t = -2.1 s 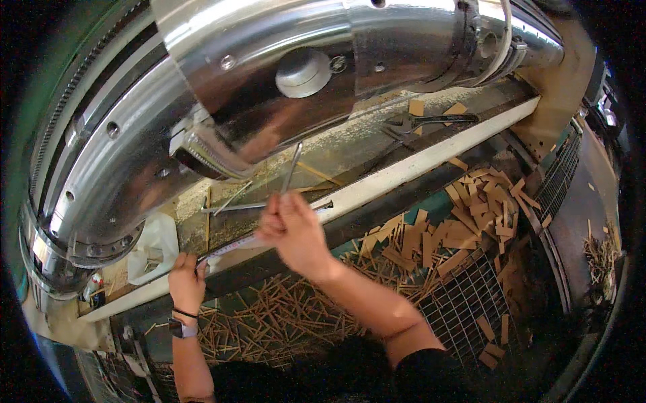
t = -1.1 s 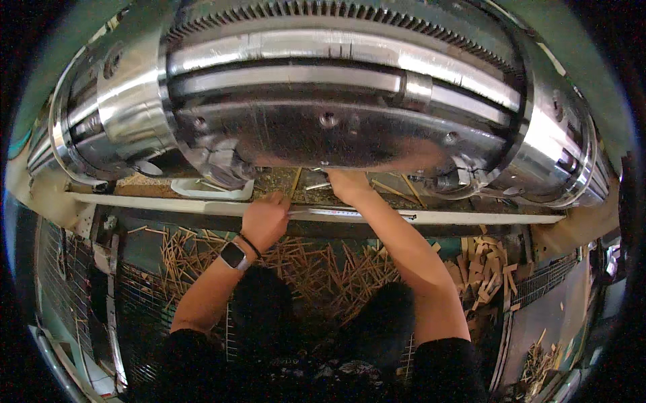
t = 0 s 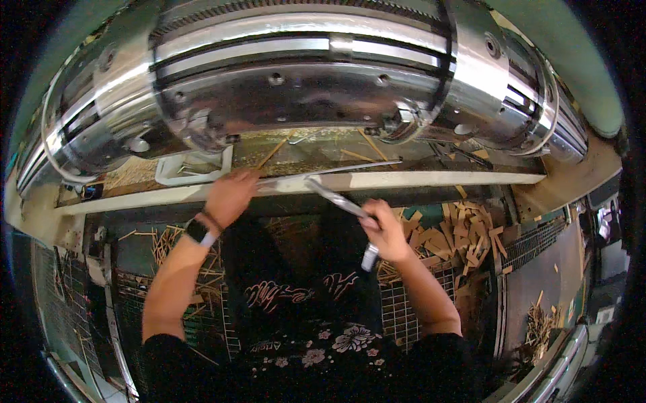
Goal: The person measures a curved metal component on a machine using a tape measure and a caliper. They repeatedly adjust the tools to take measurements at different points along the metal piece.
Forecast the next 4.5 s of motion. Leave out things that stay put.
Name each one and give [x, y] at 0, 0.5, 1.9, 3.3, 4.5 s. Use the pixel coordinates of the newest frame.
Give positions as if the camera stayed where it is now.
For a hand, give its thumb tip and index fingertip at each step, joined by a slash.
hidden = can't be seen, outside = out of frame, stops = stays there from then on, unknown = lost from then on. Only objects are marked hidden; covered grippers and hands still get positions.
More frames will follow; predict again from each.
tape measure with teal case: [313, 173] [308, 156] [272, 150] [286, 140] [290, 139]
thin metal hex key: [370, 254] [523, 204] hidden [504, 97] hidden
large silver hex key: [338, 199] [516, 145] [530, 102] [460, 78] [532, 155]
left hand: [254, 189]/[253, 181] [213, 184]/[196, 188] [188, 171]/[179, 167] [166, 162]/[160, 170] [178, 161]/[171, 169]
right hand: [360, 219]/[364, 211] [498, 173]/[482, 164] [542, 134]/[524, 126] [492, 62]/[472, 61] [551, 137]/[538, 127]

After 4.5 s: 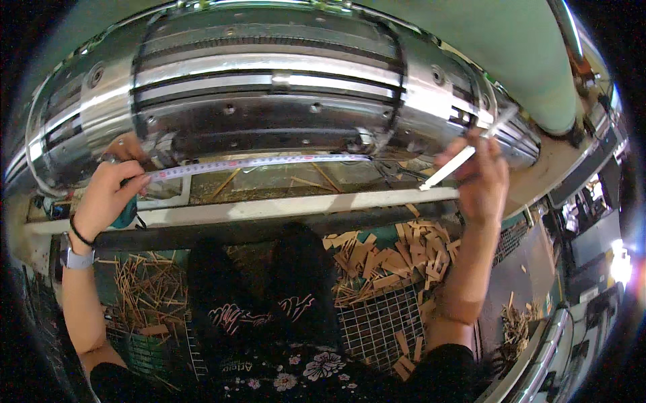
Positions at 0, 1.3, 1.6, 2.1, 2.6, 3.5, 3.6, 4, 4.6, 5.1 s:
tape measure with teal case: [242, 163] [228, 160] [236, 156] [242, 158] [237, 161] [255, 160] [254, 160] [255, 159] [242, 155] [262, 156]
thin metal hex key: hidden [448, 66] [428, 91] hidden hidden [463, 139] [462, 136] [448, 109] [448, 117] [449, 124]
large silver hex key: [462, 156] [361, 37] [374, 73] [464, 163] [452, 153] [429, 134] [424, 133] [407, 91] [381, 48] [418, 110]
left hand: [145, 179]/[139, 187] [140, 174]/[133, 184] [141, 172]/[134, 182] [141, 181]/[136, 182] [155, 179]/[150, 178] [146, 174]/[140, 178] stops
right hand: [482, 137]/[468, 131] [423, 17]/[401, 1] [422, 65]/[401, 59] [451, 136]/[435, 138] [503, 109]/[498, 100] [448, 120]/[435, 115] [447, 116]/[434, 111] [440, 81]/[428, 80] [431, 28]/[411, 11] [448, 97]/[431, 90]

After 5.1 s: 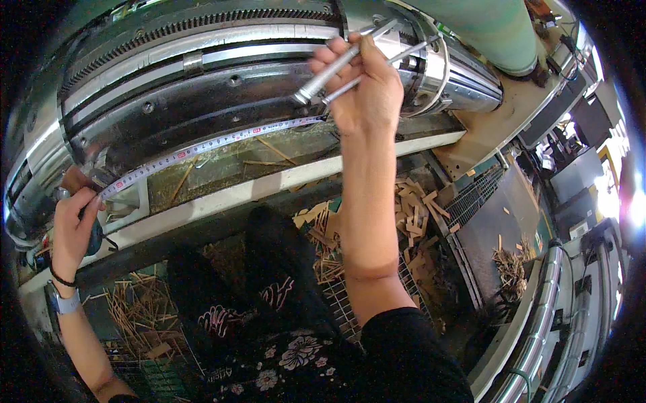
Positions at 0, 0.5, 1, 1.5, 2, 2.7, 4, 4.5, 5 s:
tape measure with teal case: [197, 149] [176, 161] [164, 164] [183, 157] [199, 153] [201, 153] [161, 166] [158, 166] [152, 170]
thin metal hex key: [382, 68] [479, 83] hidden hidden hidden [387, 60] hidden hidden hidden
large silver hex key: [343, 60] hidden hidden hidden [475, 48] [342, 58] hidden hidden hidden
left hand: [94, 198]/[91, 204] [108, 199]/[103, 201] [106, 196]/[101, 195] [98, 214]/[95, 208] [98, 201]/[94, 204] [96, 203]/[93, 206] [112, 192]/[105, 191] [113, 190]/[107, 189] [106, 191]/[104, 199]
right hand: [376, 39]/[354, 36] [454, 84]/[447, 83] [461, 59]/[454, 55] [437, 62]/[436, 53] [463, 69]/[460, 68] [365, 40]/[350, 40] [452, 80]/[446, 73] [469, 82]/[465, 71] [476, 76]/[469, 68]

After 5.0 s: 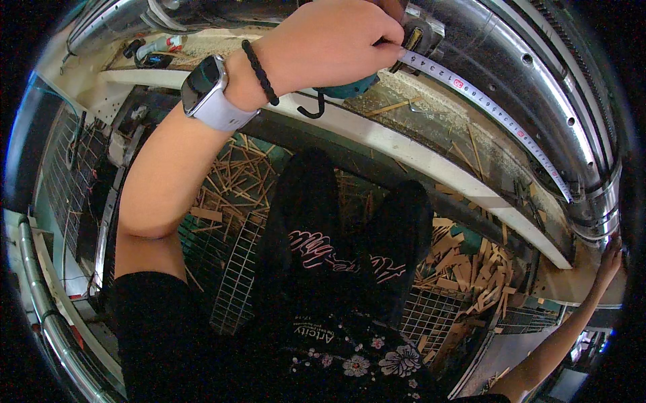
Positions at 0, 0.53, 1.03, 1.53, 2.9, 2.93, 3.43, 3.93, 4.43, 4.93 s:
tape measure with teal case: [479, 99] [478, 98] [479, 98] [478, 97] [477, 102] [477, 102] [448, 214] [484, 217] [472, 182] [447, 171]
thin metal hex key: hidden hidden hidden hidden hidden hidden [474, 170] [461, 169] [449, 155] [485, 180]
large silver hex key: hidden hidden hidden hidden hidden [617, 264] [503, 155] [487, 156] [493, 162] [497, 168]
left hand: [395, 51]/[373, 54] [397, 51]/[375, 53] [398, 50]/[379, 51] [397, 50]/[378, 53] [373, 51]/[356, 50] [375, 51]/[358, 49] [363, 138]/[360, 134] [419, 161]/[416, 159] [407, 152]/[405, 150] [394, 159]/[387, 156]

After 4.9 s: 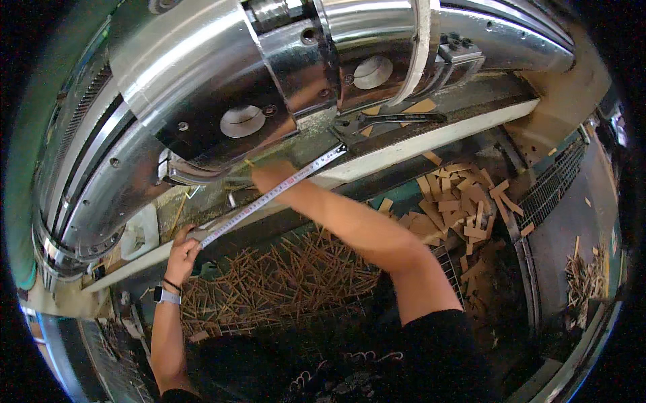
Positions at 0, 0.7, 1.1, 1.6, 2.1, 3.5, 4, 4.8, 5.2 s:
tape measure with teal case: [264, 198] [325, 215] [322, 215] [281, 206] [273, 227] [264, 240] [281, 241] [352, 234] [366, 235]
thin metal hex key: [285, 176] [359, 152] [343, 141] [333, 155] [329, 147] [311, 148] [322, 142] [365, 135] [402, 156]
large silver hex key: [238, 182] [313, 161] stops
left hand: [198, 248]/[196, 249] [235, 254]/[230, 242] [233, 266]/[234, 257] [222, 282]/[220, 276] [220, 297]/[225, 297] [216, 309]/[222, 309] [223, 308]/[229, 308] [260, 271]/[259, 268] [281, 282]/[278, 272]
right hand: [261, 180]/[265, 180] [359, 159]/[365, 160] [347, 150]/[339, 153] [337, 156]/[332, 152] [334, 156]/[325, 143] [308, 146]/[306, 142] [326, 146]/[312, 164] [378, 142]/[377, 134] [371, 153]/[368, 152]

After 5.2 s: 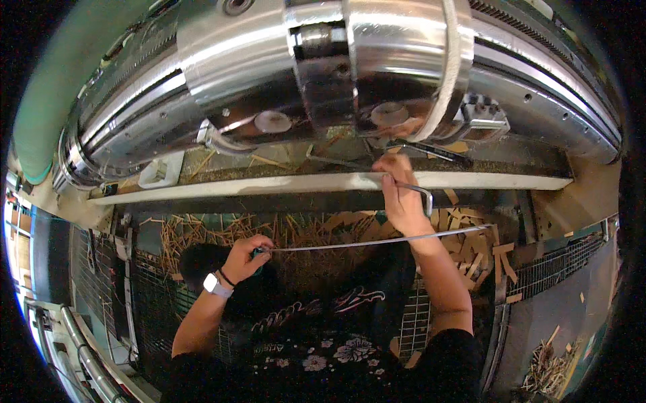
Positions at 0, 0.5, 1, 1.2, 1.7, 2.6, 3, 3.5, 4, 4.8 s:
tape measure with teal case: [358, 243] [373, 264] [371, 258] [375, 258] [405, 282] [392, 253] [391, 257] [376, 268] [386, 245] [315, 227]
thin metal hex key: [411, 187] [399, 164] [396, 163] [387, 166] [389, 170] [378, 169] [378, 178] [349, 158] [330, 146] [348, 147]
left hand: [269, 255]/[270, 245] [280, 265]/[276, 247] [274, 258]/[272, 244] [278, 254]/[275, 240] [296, 250]/[298, 234] [288, 247]/[288, 234] [286, 246]/[289, 235] [281, 255]/[283, 246] [298, 284]/[301, 273] [302, 323]/[307, 312]
right hand: [384, 174]/[382, 173] [378, 147]/[386, 149] [376, 148]/[377, 143] [373, 150]/[373, 142] [374, 145]/[380, 158] [369, 155]/[376, 147] [370, 164]/[369, 149] [350, 163]/[343, 157] [347, 143]/[336, 140] [354, 150]/[331, 172]

